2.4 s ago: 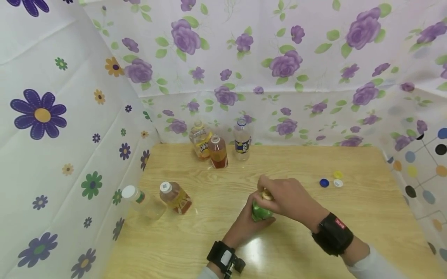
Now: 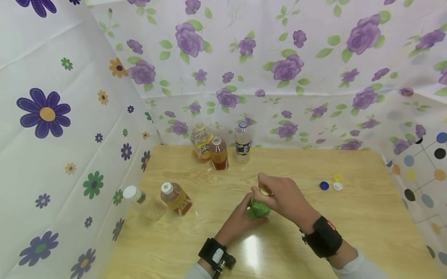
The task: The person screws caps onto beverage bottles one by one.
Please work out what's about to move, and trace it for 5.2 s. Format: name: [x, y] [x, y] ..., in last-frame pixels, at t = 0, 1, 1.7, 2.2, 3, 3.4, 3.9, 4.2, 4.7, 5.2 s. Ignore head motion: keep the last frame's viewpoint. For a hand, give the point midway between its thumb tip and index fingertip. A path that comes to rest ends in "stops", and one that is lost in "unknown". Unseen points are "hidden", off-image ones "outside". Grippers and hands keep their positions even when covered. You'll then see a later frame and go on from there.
golden yellow bottle cap: [265, 191] [264, 179] [270, 185] [265, 186] [265, 189] [262, 189] [262, 187] [263, 188] [258, 185] [259, 185]
right hand: [257, 188] [257, 178] [260, 184] [256, 185] [254, 189] [254, 188] [254, 185] stops

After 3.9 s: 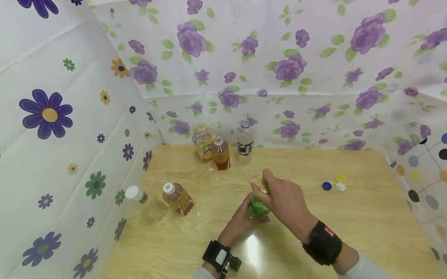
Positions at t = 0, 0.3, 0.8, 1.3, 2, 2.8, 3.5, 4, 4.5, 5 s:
green plastic bottle: [259, 206] [259, 206] [258, 205] [258, 206] [258, 206] [263, 210] [268, 204] [262, 208] [259, 209] [261, 212]
golden yellow bottle cap: [265, 188] [265, 188] [261, 186] [261, 186] [264, 188] [272, 196] [281, 184] [272, 191] [265, 192] [270, 198]
left hand: [261, 201] [259, 200] [258, 199] [259, 200] [260, 201] [265, 210] [266, 205] [263, 208] stops
right hand: [257, 186] [255, 187] [253, 184] [256, 184] [256, 185] [266, 191] [272, 181] [266, 188] [259, 188] [258, 194]

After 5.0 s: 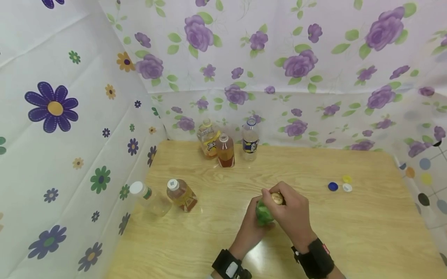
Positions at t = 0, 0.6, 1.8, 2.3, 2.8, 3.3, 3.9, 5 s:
green plastic bottle: [265, 212] [271, 210] [211, 186] [199, 184] [192, 187] stops
golden yellow bottle cap: [277, 198] [284, 199] [205, 172] [189, 170] [180, 171] stops
amber tea bottle with white cap: [182, 195] [182, 195] [182, 195] [174, 198] [164, 205] stops
clear bottle with white cap and green neck label: [152, 199] [152, 199] [152, 199] [150, 200] [138, 203] stops
left hand: [266, 209] [270, 210] [215, 186] [202, 185] [192, 190] [197, 202] [218, 198] [218, 166]
right hand: [264, 194] [275, 198] [304, 220] [312, 226] [320, 228] [326, 219] [331, 206] [345, 191]

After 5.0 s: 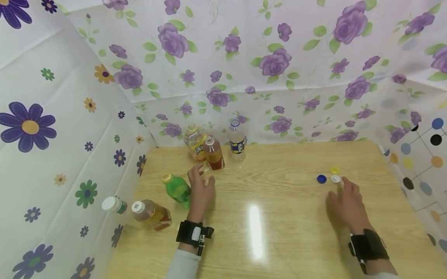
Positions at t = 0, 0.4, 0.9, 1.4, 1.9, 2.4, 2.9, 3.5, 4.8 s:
clear bottle with dark blue label: [237, 141] [237, 141] [237, 141] [237, 141] [237, 141] [238, 141] [239, 143] [242, 152] [254, 181]
blue bottle cap: [321, 179] [321, 179] [320, 180] [319, 184] [316, 184] [316, 184] [314, 186] [300, 193] [287, 200]
left hand: [206, 169] [205, 158] [209, 152] [213, 139] [224, 131] [230, 129] [235, 133] [240, 144] [252, 167]
right hand: [332, 183] [322, 176] [313, 178] [310, 182] [309, 183] [307, 180] [304, 183] [293, 191] [281, 197]

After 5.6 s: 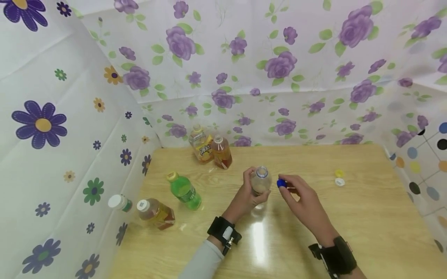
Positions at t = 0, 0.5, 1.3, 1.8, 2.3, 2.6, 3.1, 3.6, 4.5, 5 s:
blue bottle cap: [281, 184] [269, 171] [261, 177] [261, 176] [262, 175] [262, 176] [259, 180] [260, 179] [262, 177] [265, 179]
left hand: [260, 180] [262, 182] [262, 184] [262, 184] [262, 185] [261, 186] [261, 185] [261, 187] stops
right hand: [276, 181] [264, 171] [256, 177] [255, 178] [255, 178] [255, 176] [259, 174] [252, 179] [252, 177] [256, 178]

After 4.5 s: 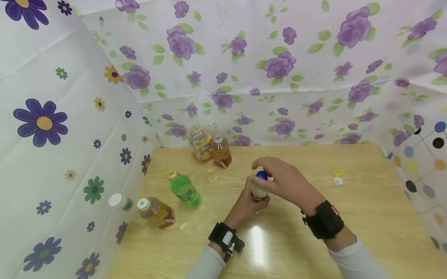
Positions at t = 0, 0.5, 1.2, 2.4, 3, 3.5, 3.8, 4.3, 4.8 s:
blue bottle cap: [262, 176] [265, 178] [265, 179] [265, 177] [264, 172] [269, 176] [272, 176] [279, 176] [270, 177]
right hand: [252, 176] [256, 177] [256, 179] [257, 174] [258, 171] [260, 175] [266, 173] [270, 174] [264, 175]

